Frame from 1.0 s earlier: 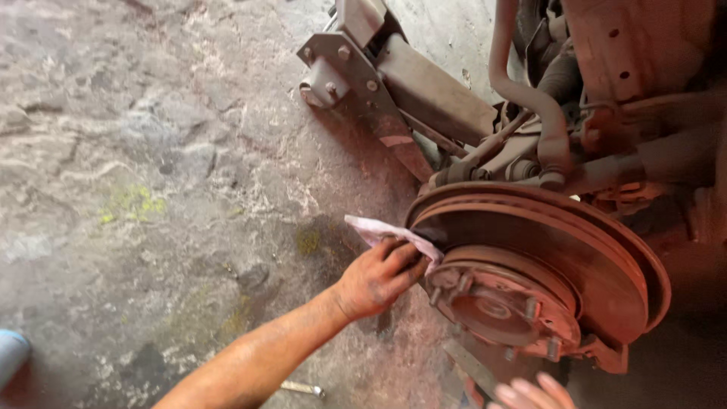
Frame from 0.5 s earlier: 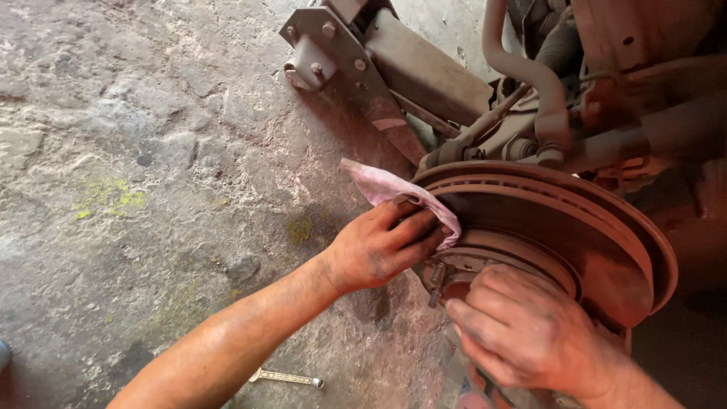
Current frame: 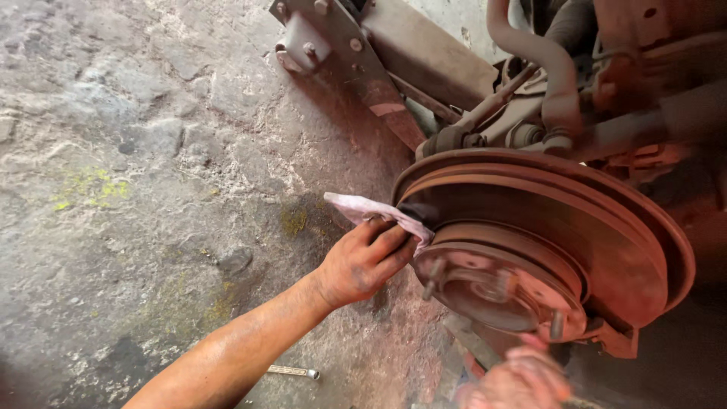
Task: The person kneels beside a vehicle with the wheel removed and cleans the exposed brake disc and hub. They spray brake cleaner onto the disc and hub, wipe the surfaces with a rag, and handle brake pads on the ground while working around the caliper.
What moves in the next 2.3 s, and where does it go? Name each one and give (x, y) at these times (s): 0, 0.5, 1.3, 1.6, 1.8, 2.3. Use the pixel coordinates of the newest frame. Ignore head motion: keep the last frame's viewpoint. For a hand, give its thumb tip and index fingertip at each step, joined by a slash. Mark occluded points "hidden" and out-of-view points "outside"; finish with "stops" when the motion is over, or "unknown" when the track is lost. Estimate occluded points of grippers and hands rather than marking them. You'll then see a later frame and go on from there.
pale pink rag: (378, 212) (383, 201) (378, 207) (376, 209) (396, 187) (380, 212)
left hand: (394, 263)/(418, 238) (398, 257)/(424, 229) (391, 259)/(411, 240) (391, 260)/(415, 237) (405, 250)/(430, 225) (389, 265)/(411, 242)
right hand: (473, 386)/(517, 367) (434, 356)/(418, 311) (446, 377)/(473, 357) outside/(439, 384) (432, 339)/(416, 305) (487, 337)/(501, 329)

